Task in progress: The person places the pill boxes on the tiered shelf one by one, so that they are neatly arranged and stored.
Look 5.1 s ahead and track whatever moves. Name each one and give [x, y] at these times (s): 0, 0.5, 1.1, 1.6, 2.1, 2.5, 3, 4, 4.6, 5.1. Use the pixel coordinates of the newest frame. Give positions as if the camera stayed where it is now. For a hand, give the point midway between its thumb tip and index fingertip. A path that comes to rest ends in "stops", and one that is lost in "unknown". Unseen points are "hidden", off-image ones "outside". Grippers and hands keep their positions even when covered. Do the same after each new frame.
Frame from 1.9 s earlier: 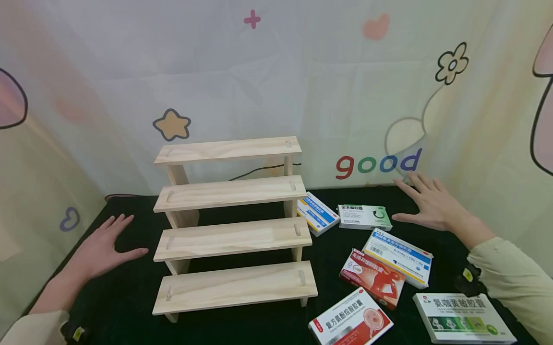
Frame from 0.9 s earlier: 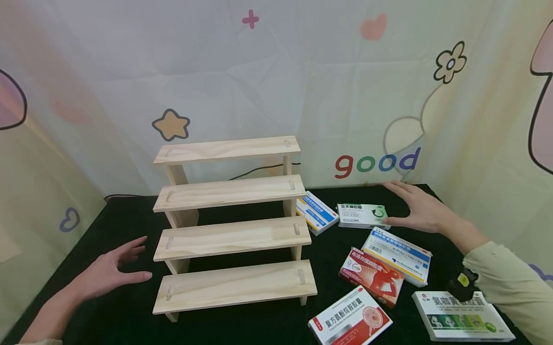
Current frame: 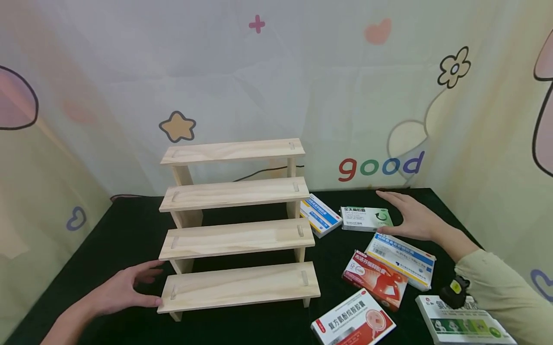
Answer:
small white pill box with green arrow logo: [366, 218] [366, 218] [366, 218] [366, 218] [366, 218] [366, 218] [367, 219] [369, 214] [372, 205] [369, 195]
left hand: [174, 270] [177, 277] [177, 281] stops

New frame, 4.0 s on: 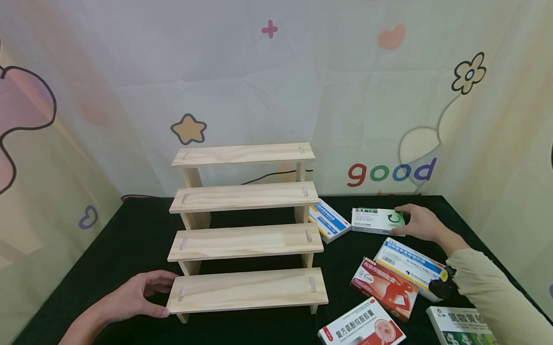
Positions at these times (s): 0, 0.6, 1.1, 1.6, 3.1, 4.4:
small white pill box with green arrow logo: [378, 220] [382, 211] [380, 200] [371, 188] [353, 147] [295, 145]
right hand: [387, 216] [391, 209] [390, 198] [383, 187] [369, 150] [313, 148]

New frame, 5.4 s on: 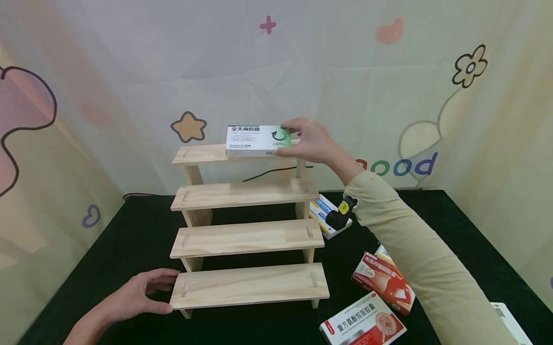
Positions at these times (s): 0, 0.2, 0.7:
small white pill box with green arrow logo: [258, 140] [249, 140] [229, 146]
right hand: [280, 143] [272, 142] [255, 145]

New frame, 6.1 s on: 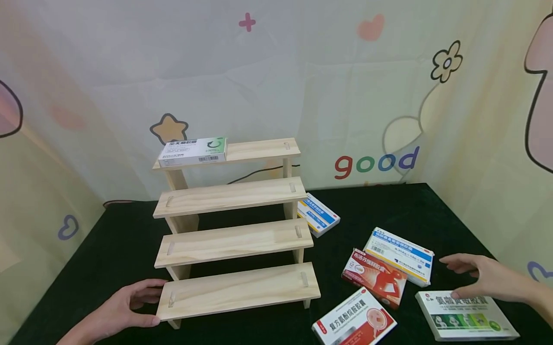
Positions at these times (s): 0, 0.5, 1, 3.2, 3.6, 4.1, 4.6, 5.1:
large white pill box with green picture strip: [466, 315] [466, 315] [466, 315] [458, 292] [438, 272] [418, 253] [396, 230] [373, 210]
right hand: [436, 267] [449, 281] [452, 288] [451, 264] [435, 242] [418, 225] [403, 205] [384, 188]

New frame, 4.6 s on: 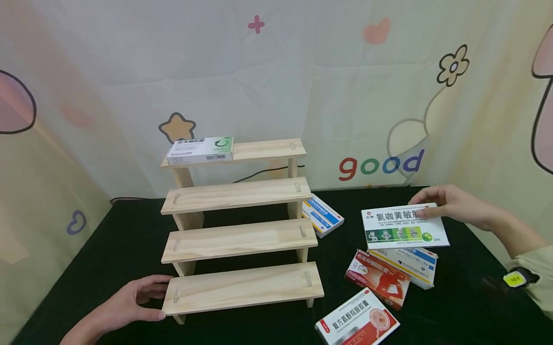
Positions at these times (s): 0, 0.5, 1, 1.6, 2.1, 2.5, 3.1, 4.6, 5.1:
large white pill box with green picture strip: [404, 226] [383, 207] [362, 193] [332, 180] [306, 165] [296, 153] [289, 142] [274, 141] [275, 145]
right hand: [407, 207] [389, 190] [369, 176] [341, 166] [320, 153] [311, 142] [304, 133] [287, 132] [287, 134]

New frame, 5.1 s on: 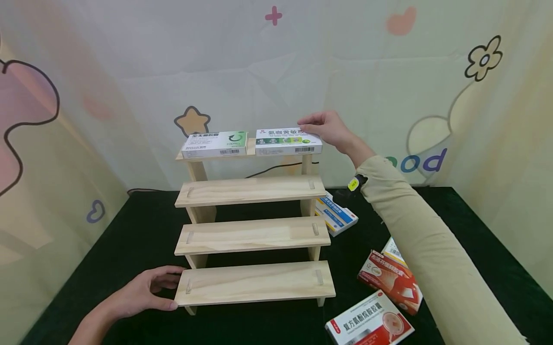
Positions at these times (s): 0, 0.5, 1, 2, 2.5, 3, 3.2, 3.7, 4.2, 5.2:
right hand: [302, 130] [301, 129] [307, 124] [337, 134] [357, 153] [377, 174] [383, 183] [403, 206] [426, 233] [421, 257]

